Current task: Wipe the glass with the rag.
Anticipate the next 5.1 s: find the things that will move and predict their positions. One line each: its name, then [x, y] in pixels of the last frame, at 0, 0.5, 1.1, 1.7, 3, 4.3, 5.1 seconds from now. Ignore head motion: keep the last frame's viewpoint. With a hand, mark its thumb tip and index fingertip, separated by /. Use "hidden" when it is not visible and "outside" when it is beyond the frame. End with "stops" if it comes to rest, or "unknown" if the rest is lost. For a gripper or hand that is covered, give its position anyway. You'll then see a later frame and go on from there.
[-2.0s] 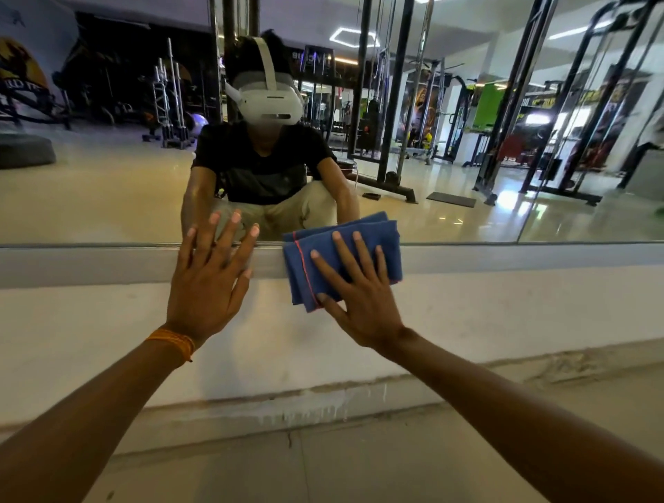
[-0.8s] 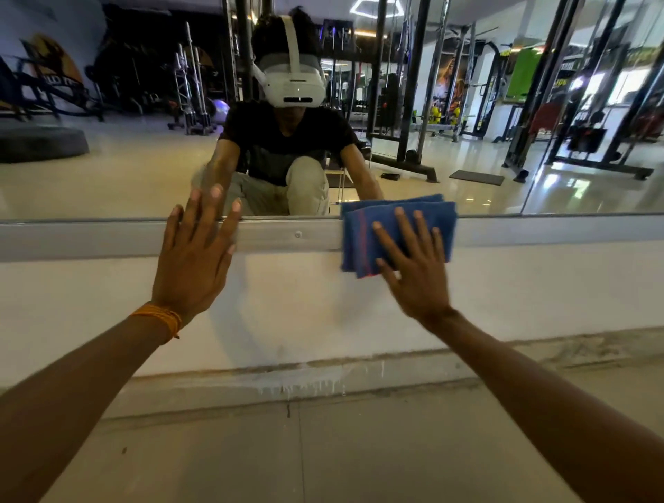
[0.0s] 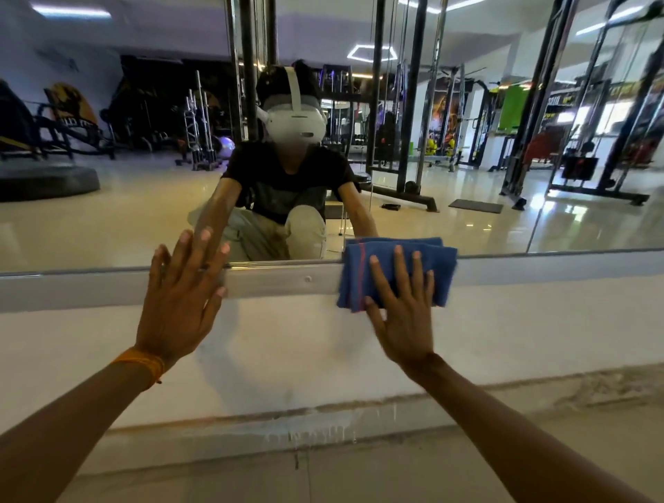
blue folded rag with red trim: [396, 273] [372, 277] [289, 281] [234, 283] [304, 277] [205, 280] [45, 286]
left hand: [219, 283]/[216, 241] [167, 274]/[164, 232] [135, 278]/[126, 237] [120, 274]/[109, 234] [126, 280]/[109, 237] outside outside
right hand: [368, 292]/[382, 255] [342, 295]/[359, 260] [267, 311]/[269, 268] [213, 316]/[209, 274] [289, 309]/[285, 272] [187, 316]/[183, 271] [39, 323]/[17, 286]

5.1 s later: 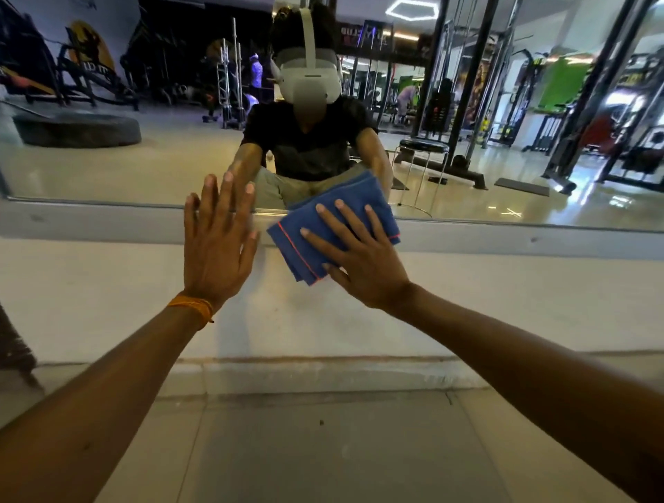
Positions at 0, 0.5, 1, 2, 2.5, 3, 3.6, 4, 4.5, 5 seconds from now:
blue folded rag with red trim: [334, 227] [332, 229] [390, 232] [411, 231] [408, 231] [324, 226] [320, 224] [234, 222] [243, 221] [222, 219]
left hand: [254, 227]/[242, 183] [266, 228]/[260, 187] [266, 234]/[258, 190] [240, 234]/[216, 193] [175, 224]/[156, 178] [86, 215]/[55, 167] [111, 214]/[85, 166] [111, 218]/[86, 170] [112, 221]/[87, 172] [94, 220]/[72, 174]
right hand: [326, 258]/[313, 225] [320, 263]/[307, 227] [373, 265]/[366, 230] [382, 256]/[393, 221] [384, 258]/[389, 220] [314, 261]/[300, 224] [316, 262]/[297, 226] [232, 261]/[209, 228] [231, 256]/[214, 222] [212, 252]/[192, 222]

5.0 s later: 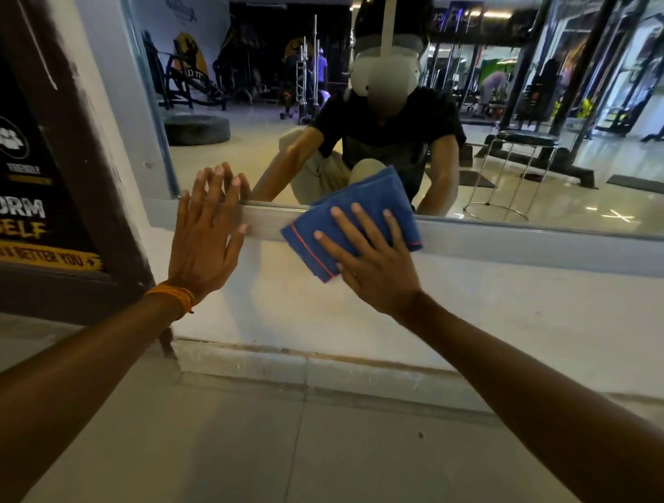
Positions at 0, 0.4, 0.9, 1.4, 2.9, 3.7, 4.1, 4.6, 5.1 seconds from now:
blue folded rag with red trim: [352, 223] [416, 232] [357, 227] [306, 220] [194, 220] [81, 155] [122, 136] [136, 128] [127, 89]
left hand: [240, 220]/[227, 178] [211, 222]/[204, 181] [175, 201]/[162, 154] [182, 200]/[155, 156] [152, 233]/[160, 236] [61, 161]/[72, 164] [156, 159]/[116, 119] [165, 163]/[125, 109] [160, 125]/[118, 70]
right hand: [339, 256]/[324, 226] [401, 269]/[391, 228] [354, 265]/[332, 229] [305, 256]/[281, 225] [196, 230]/[194, 214] [168, 170]/[145, 170] [221, 143]/[208, 91] [207, 103]/[197, 44] [205, 104]/[195, 44]

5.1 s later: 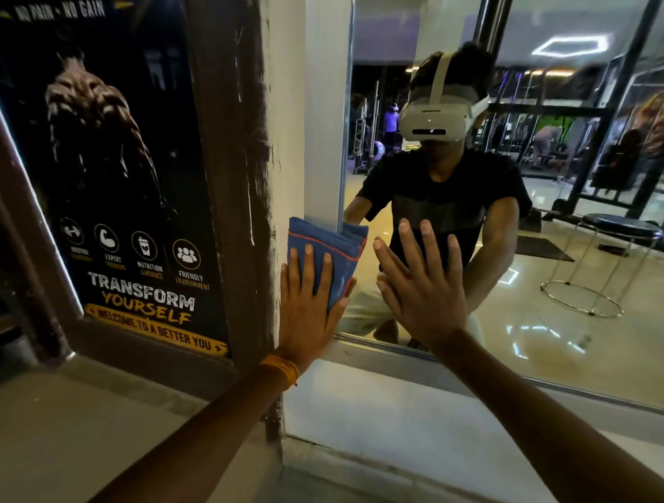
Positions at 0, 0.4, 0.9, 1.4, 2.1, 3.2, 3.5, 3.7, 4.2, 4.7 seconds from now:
blue folded rag with red trim: [324, 264] [326, 264] [331, 106] outside [329, 152] outside outside outside outside outside
left hand: [344, 292]/[320, 251] [340, 292]/[326, 252] [351, 122]/[327, 70] [362, 7]/outside [352, 183]/[338, 129] [368, 1]/outside outside outside outside outside
right hand: [382, 275]/[386, 236] [381, 275]/[387, 236] [415, 154]/[423, 96] [417, 142]/[432, 77] [418, 140]/[433, 77] outside outside outside outside outside

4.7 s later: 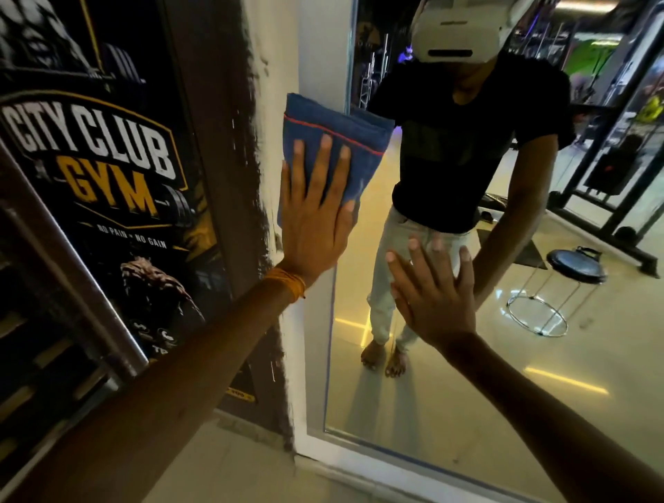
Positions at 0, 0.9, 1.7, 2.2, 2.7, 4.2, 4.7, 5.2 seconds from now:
blue folded rag with red trim: [332, 161] [337, 36] [330, 61] [334, 5] outside outside hidden hidden
left hand: [351, 194]/[336, 147] [363, 74]/[341, 4] [360, 105]/[345, 30] [366, 52]/outside outside outside unknown
right hand: [393, 283]/[400, 248] [413, 273]/[400, 241] [441, 81]/outside [437, 85]/outside outside unknown

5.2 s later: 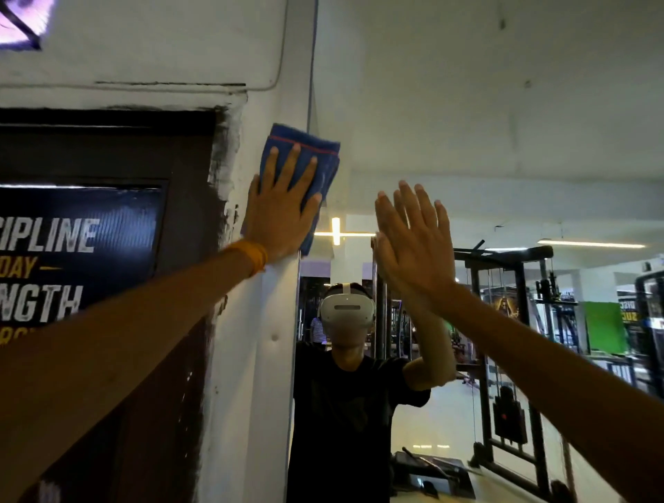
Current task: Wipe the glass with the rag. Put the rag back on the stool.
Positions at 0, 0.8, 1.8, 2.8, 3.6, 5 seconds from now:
blue folded rag with red trim: [295, 187] [297, 181] [273, 291] hidden hidden hidden
left hand: [318, 195]/[308, 160] [324, 186]/[309, 149] [271, 292]/[271, 259] unknown
right hand: [380, 232]/[388, 193] [381, 216]/[390, 182] [408, 359]/[399, 323] unknown

